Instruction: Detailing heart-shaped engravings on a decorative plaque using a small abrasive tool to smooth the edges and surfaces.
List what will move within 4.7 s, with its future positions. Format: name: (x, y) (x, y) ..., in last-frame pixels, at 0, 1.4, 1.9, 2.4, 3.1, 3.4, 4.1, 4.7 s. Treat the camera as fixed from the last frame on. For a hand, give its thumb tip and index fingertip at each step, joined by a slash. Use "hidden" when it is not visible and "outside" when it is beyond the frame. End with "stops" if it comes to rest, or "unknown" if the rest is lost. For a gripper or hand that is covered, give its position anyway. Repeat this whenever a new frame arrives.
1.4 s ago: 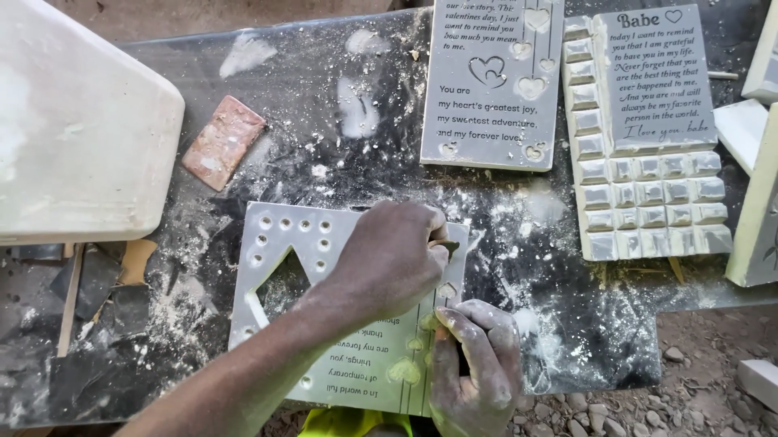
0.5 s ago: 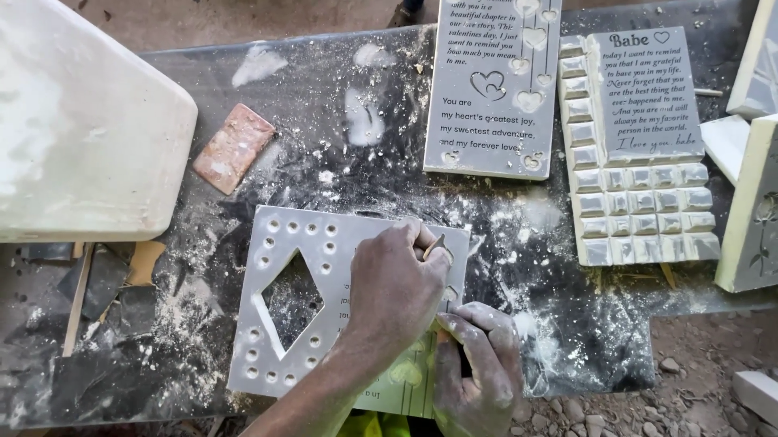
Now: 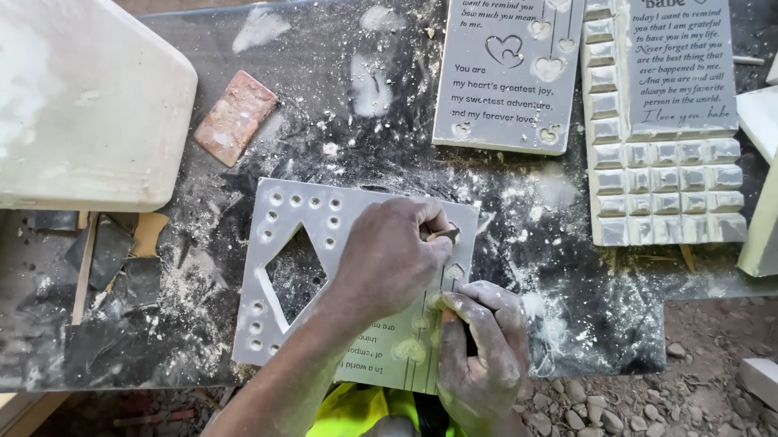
gray engraved plaque with diamond cutout: (353, 284) (347, 289) (343, 292) (339, 287) (338, 290) (332, 298) (360, 299) (401, 291)
small folded sandpaper piece: (445, 233) hidden (453, 303) (453, 296) (439, 313) (447, 315) (478, 388) (507, 334)
left hand: (455, 249)/(448, 250) (465, 358)/(458, 307) (419, 309)/(407, 254) (366, 307)/(356, 260) (401, 235)/(382, 189) (399, 248)/(391, 212) (428, 263)/(410, 188) (450, 220)/(448, 190)
right hand: (449, 305)/(452, 293) (467, 312)/(467, 295) (464, 317)/(458, 300) (460, 305)/(462, 290) (444, 323)/(449, 316) (452, 331)/(451, 319) (482, 397)/(479, 394) (508, 346)/(507, 341)

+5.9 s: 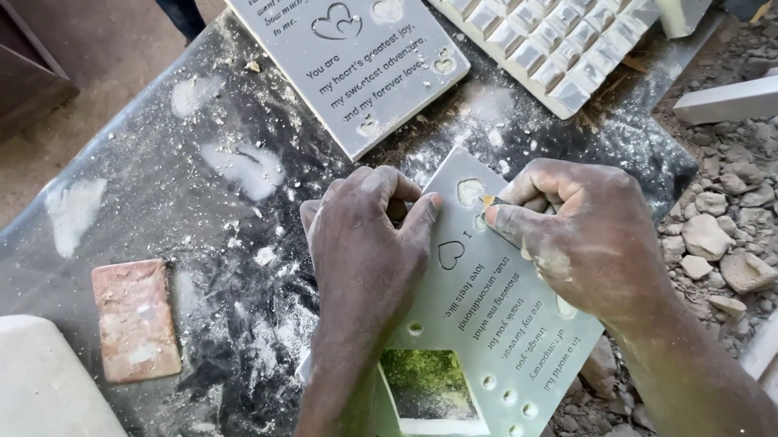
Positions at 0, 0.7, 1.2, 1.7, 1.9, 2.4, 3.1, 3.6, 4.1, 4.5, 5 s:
small folded sandpaper piece: (497, 204) (485, 214) (485, 213) (496, 208) (493, 209) (483, 216) (493, 210) (517, 217) (493, 227) (493, 231) (488, 234)
right hand: (495, 205)/(503, 211) (492, 228)/(490, 215) (508, 233)/(503, 177) (513, 216)/(501, 195) (522, 206)/(489, 189) (546, 223)/(452, 200) (529, 215)/(484, 209) (520, 208)/(523, 205) (510, 245)/(514, 232) (517, 251)/(515, 244) (513, 251)/(523, 245)

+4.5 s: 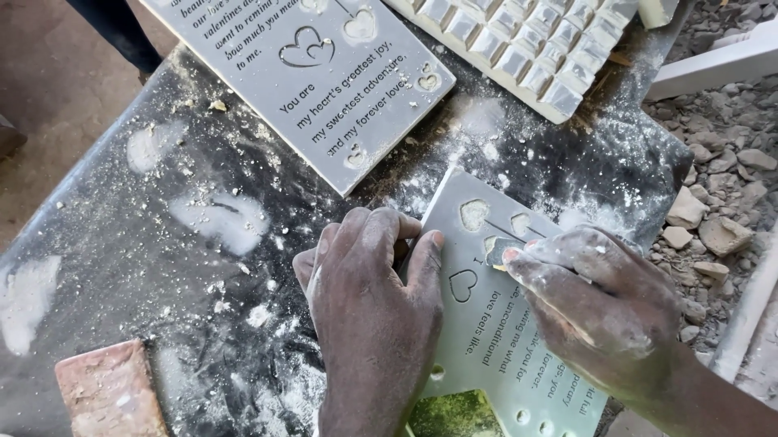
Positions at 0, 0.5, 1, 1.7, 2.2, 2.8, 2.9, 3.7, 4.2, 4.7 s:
small folded sandpaper piece: (501, 252) (496, 256) (497, 257) (500, 254) (492, 262) (490, 262) (488, 261) (491, 271) (507, 247) (503, 271)
right hand: (529, 270)/(528, 266) (523, 269)/(536, 266) (525, 268)/(545, 250) (506, 260)/(506, 251) (499, 265)/(513, 260) (501, 263)/(511, 258) (495, 266)/(508, 256) (502, 269)/(503, 264) (525, 258)/(526, 241) (533, 255)/(504, 241)

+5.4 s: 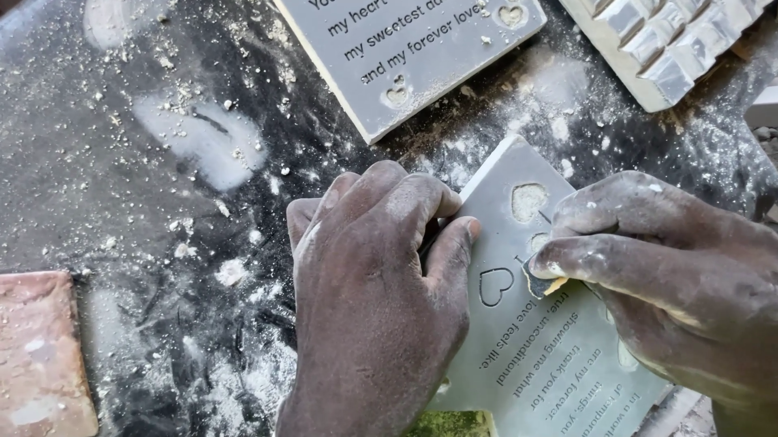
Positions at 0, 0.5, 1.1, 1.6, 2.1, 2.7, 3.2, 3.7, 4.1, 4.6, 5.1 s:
small folded sandpaper piece: (542, 282) (543, 279) (542, 271) (536, 275) (522, 277) (517, 285) (510, 283) (518, 275) (529, 294) (500, 298) (495, 312)
right hand: (576, 264)/(543, 244) (569, 261)/(528, 241) (560, 263)/(554, 241) (560, 265)/(548, 242) (563, 269)/(568, 265) (548, 276)/(545, 266) (546, 271)/(554, 264) (535, 275)/(547, 272) (556, 301)/(547, 302) (513, 316)/(532, 280) (494, 313)/(504, 306)

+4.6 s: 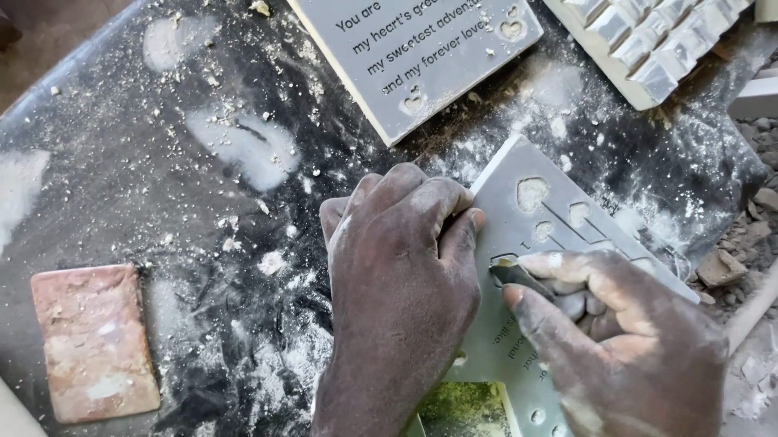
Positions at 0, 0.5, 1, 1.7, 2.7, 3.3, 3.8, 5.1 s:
small folded sandpaper piece: (513, 277) (509, 288) (504, 277) (502, 271) (551, 264) (508, 286) (522, 287) (515, 284)
right hand: (525, 292)/(541, 260) (508, 289)/(517, 283) (503, 265)/(516, 264) (509, 271)/(522, 289) (566, 270)/(568, 265) (508, 288)/(512, 266) (528, 299)/(523, 266) (521, 281)/(529, 283)

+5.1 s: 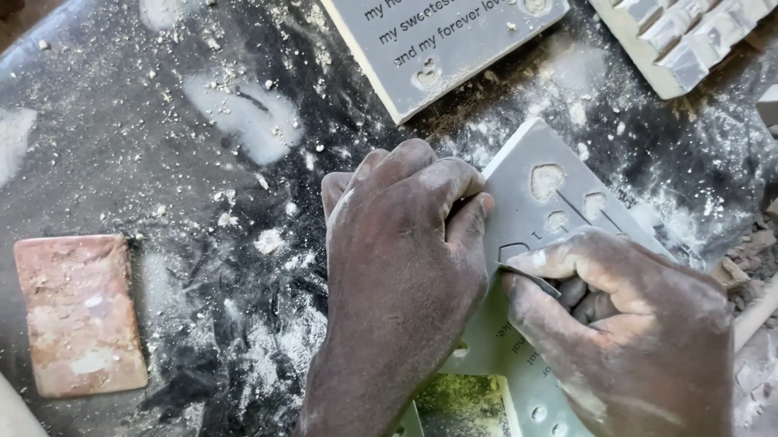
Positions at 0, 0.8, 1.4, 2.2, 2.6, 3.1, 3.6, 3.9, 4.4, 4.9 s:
small folded sandpaper piece: (523, 276) (527, 288) (528, 288) (530, 288) (536, 289) (547, 272) (542, 267) (542, 267) (536, 268) (540, 277)
right hand: (529, 273)/(538, 275) (555, 280)/(552, 279) (566, 297)/(528, 262) (554, 272)/(526, 261) (570, 261)/(550, 260) (574, 260)/(564, 259) (579, 268)/(560, 240) (569, 257)/(559, 245) (559, 266)/(557, 255) (582, 279)/(545, 248)

